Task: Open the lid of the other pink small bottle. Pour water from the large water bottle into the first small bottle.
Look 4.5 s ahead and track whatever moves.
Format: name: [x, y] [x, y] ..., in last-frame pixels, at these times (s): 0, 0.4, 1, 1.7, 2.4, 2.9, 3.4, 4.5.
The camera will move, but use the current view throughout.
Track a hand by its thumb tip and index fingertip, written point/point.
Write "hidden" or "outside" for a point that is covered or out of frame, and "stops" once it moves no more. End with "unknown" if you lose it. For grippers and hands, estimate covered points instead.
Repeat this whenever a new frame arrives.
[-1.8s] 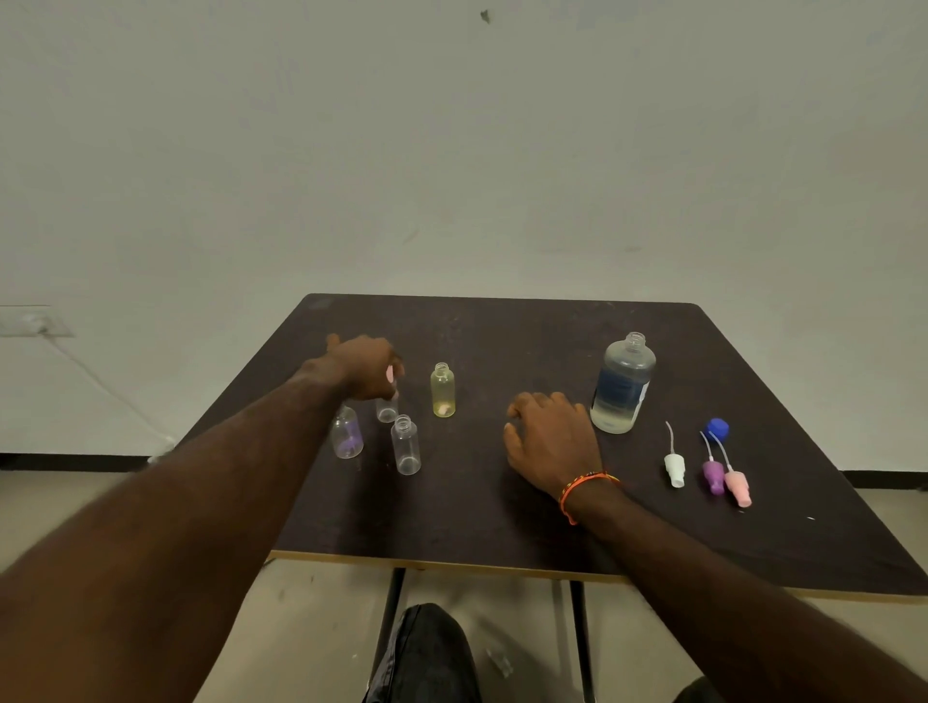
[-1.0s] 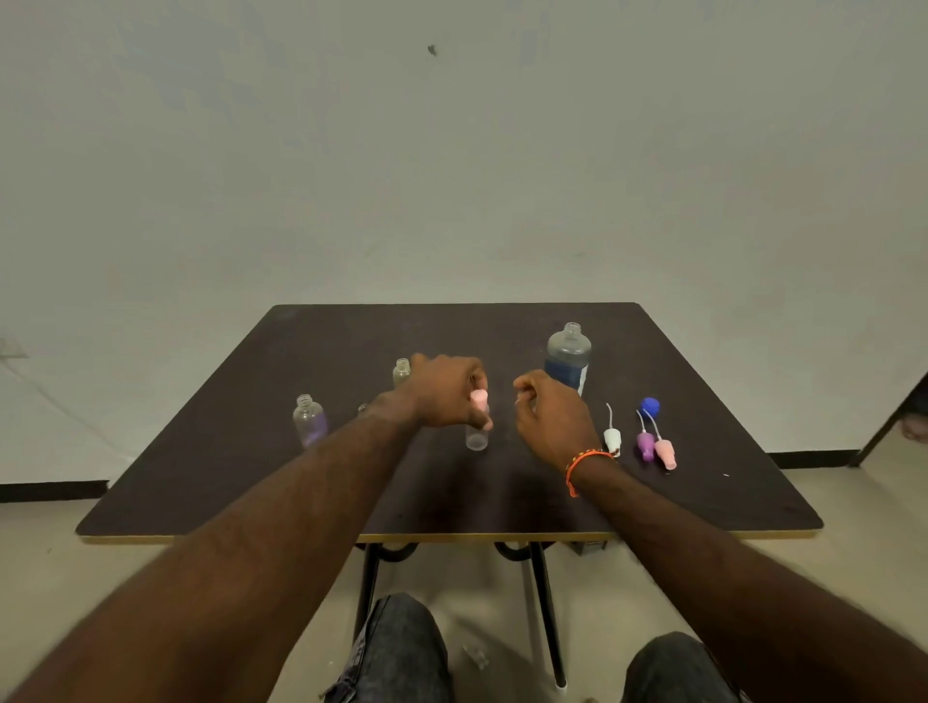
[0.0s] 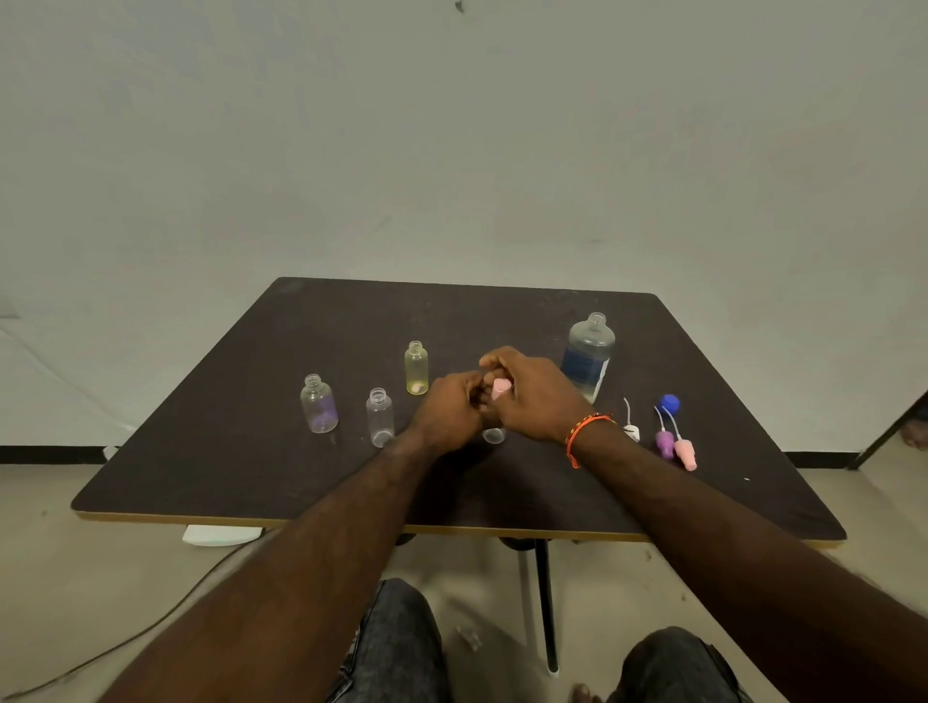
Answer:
small clear bottle: [494, 425] [493, 425] [497, 423] [497, 422] [502, 408] [522, 402] [512, 396] [497, 412]
pink screw cap: [502, 388] [499, 386] [503, 384] [502, 386] [580, 369] [713, 431] hidden [705, 436]
large water bottle with blue label: [587, 358] [587, 358] [587, 358] [587, 358] [587, 358] [587, 358] [587, 358] [579, 394]
left hand: [496, 418]/[496, 404] [493, 420]/[494, 403] [497, 421]/[497, 404] [500, 418]/[494, 400] [511, 410]/[500, 391] [532, 404]/[520, 384] [523, 399]/[509, 377] [506, 419]/[495, 390]
right hand: [488, 399]/[486, 371] [484, 393]/[487, 374] [489, 388]/[506, 386] [490, 391]/[492, 373] [569, 378]/[573, 364] [709, 429]/[716, 422] [664, 398]/[680, 356] [553, 398]/[589, 357]

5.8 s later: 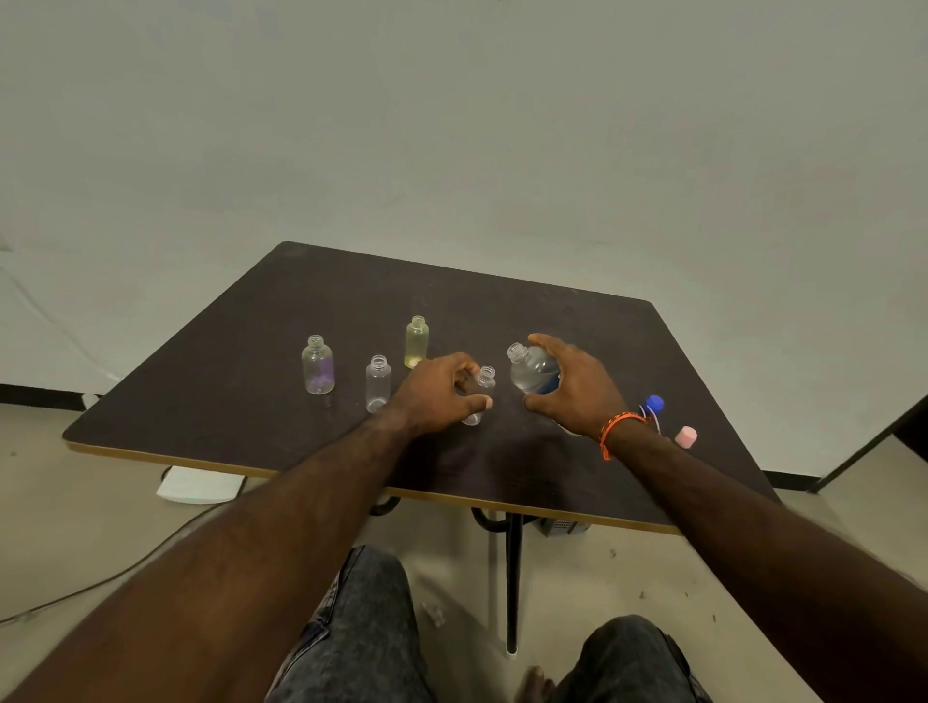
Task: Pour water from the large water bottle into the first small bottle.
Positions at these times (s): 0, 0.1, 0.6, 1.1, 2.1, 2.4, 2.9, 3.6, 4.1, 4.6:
right hand: [524, 402]/[534, 340] [522, 405]/[531, 341] [520, 412]/[523, 345] [518, 407]/[520, 338] stops

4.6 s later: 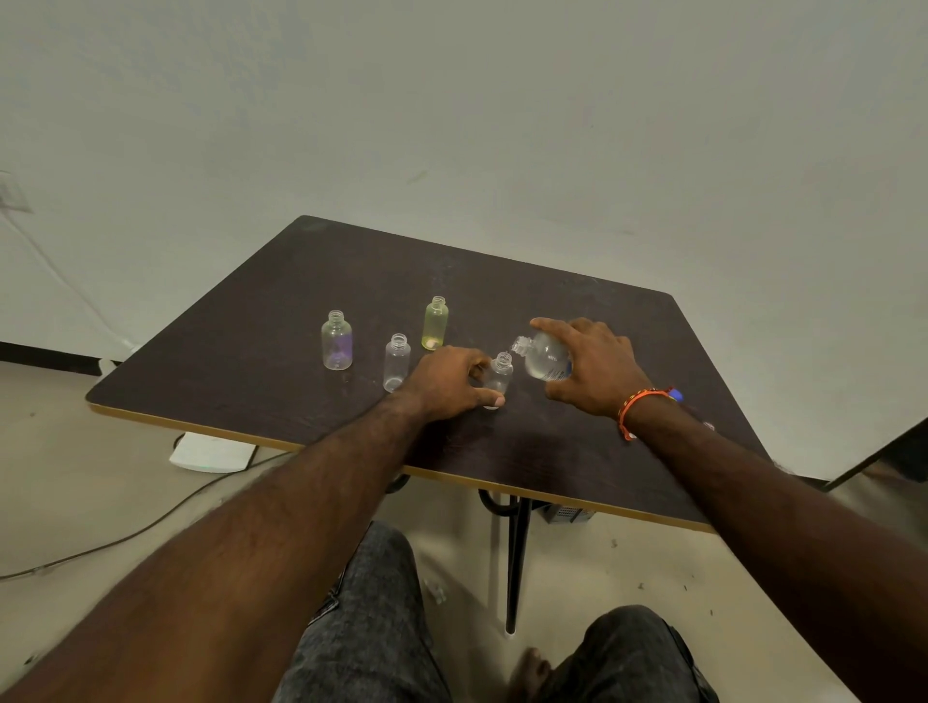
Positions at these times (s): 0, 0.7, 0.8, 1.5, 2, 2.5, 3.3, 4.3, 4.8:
small clear bottle: [497, 380] [497, 380] [498, 381] [497, 380] [497, 380] [497, 381] [497, 381] [504, 374] [512, 346]
large water bottle with blue label: [550, 358] [551, 357] [552, 357] [553, 356] [552, 354] [554, 357] [550, 357] [568, 371] [576, 377]
left hand: [502, 400]/[487, 366] [504, 400]/[488, 370] [504, 399]/[489, 370] [505, 400]/[490, 371] [505, 400]/[490, 369] [507, 400]/[488, 374] [507, 400]/[487, 376] [506, 387]/[483, 380] [518, 357]/[503, 346]
right hand: [544, 386]/[539, 318] [544, 386]/[540, 317] [544, 386]/[541, 317] [545, 386]/[542, 316] [545, 385]/[542, 315] [548, 387]/[544, 318] [545, 386]/[540, 317] [548, 374]/[581, 328] [550, 399]/[582, 365]

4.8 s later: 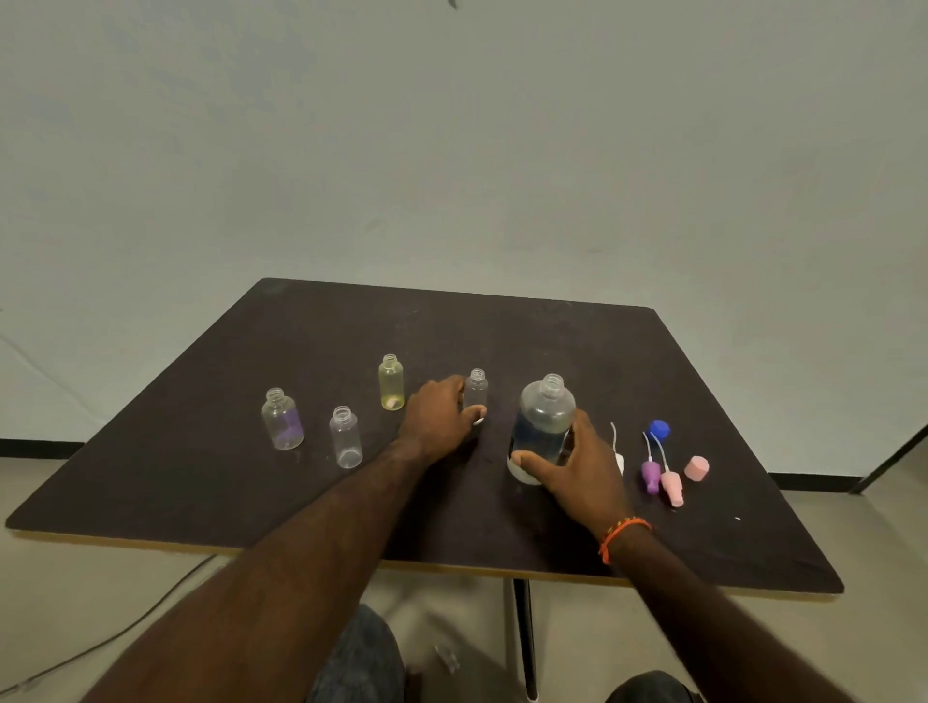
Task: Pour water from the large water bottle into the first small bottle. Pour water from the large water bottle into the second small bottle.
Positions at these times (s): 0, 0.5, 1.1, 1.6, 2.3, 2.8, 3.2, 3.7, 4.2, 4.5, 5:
small clear bottle: [476, 396] [484, 379] stops
large water bottle with blue label: [541, 429] [535, 419] [537, 420] [537, 418] [537, 418] [537, 418] [537, 418] [534, 421] [531, 400] [523, 401] [520, 403]
small yellow bottle: [392, 383] [392, 383] [391, 382] [391, 382] [412, 396] [462, 440] [473, 433] stops
left hand: [483, 408]/[467, 397] [492, 400]/[470, 366] [424, 368]/[392, 332] [400, 393]/[379, 353] [421, 398]/[405, 385] [475, 445]/[457, 432] [478, 443]/[466, 418] stops
right hand: [515, 457]/[548, 412] [511, 447]/[545, 403] [504, 452]/[569, 382] [414, 430]/[418, 372] [430, 435]/[435, 396] [517, 471]/[521, 462] [515, 435]/[567, 372] [510, 425]/[557, 378] [512, 431]/[534, 364] [517, 435]/[525, 365] [517, 438]/[520, 366]

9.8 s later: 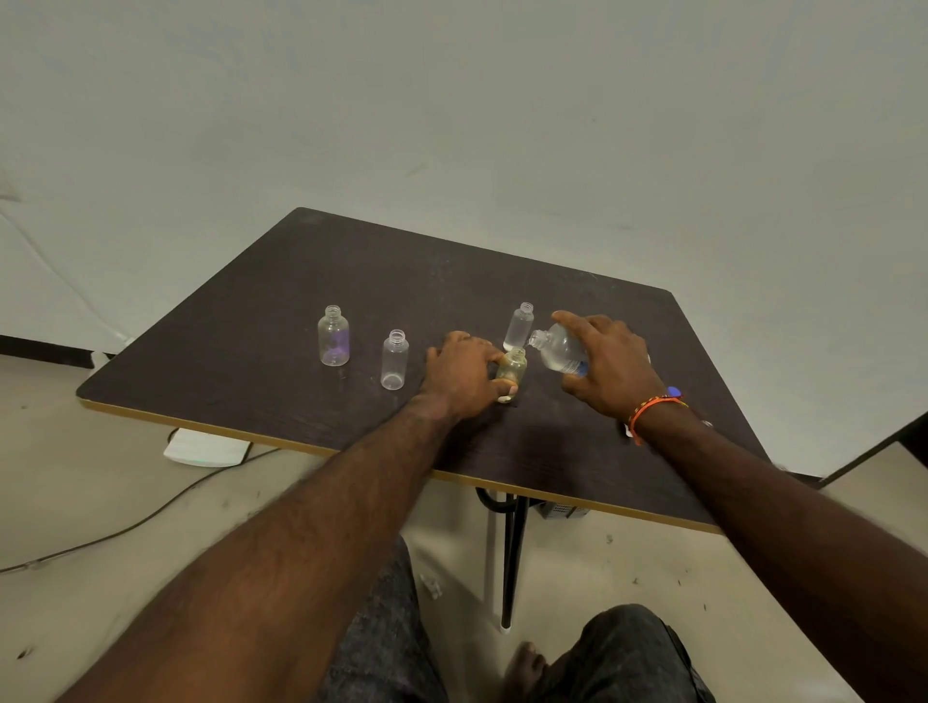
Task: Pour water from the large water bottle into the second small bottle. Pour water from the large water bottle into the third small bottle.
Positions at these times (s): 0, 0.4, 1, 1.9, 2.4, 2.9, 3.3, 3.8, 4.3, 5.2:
large water bottle with blue label: [563, 349] [561, 349] [562, 351] [562, 350] [562, 351] [562, 349] [561, 350] [566, 350] [577, 367] [592, 365]
small yellow bottle: [510, 374] [511, 374] [510, 374] [511, 374] [510, 374] [510, 374] [510, 374] [510, 375] [507, 370] [495, 320]
left hand: [515, 385]/[504, 359] [514, 385]/[504, 362] [514, 386]/[503, 365] [514, 386]/[503, 364] [514, 388]/[503, 368] [514, 387]/[502, 364] [513, 387]/[501, 363] [514, 390]/[500, 372] [513, 380]/[491, 365] [502, 330]/[484, 320]
right hand: [563, 381]/[562, 316] [562, 380]/[560, 315] [561, 381]/[560, 317] [564, 381]/[560, 315] [566, 381]/[562, 315] [566, 380]/[561, 314] [562, 383]/[560, 316] [553, 380]/[569, 320] [554, 374]/[594, 323] [555, 367]/[632, 315]

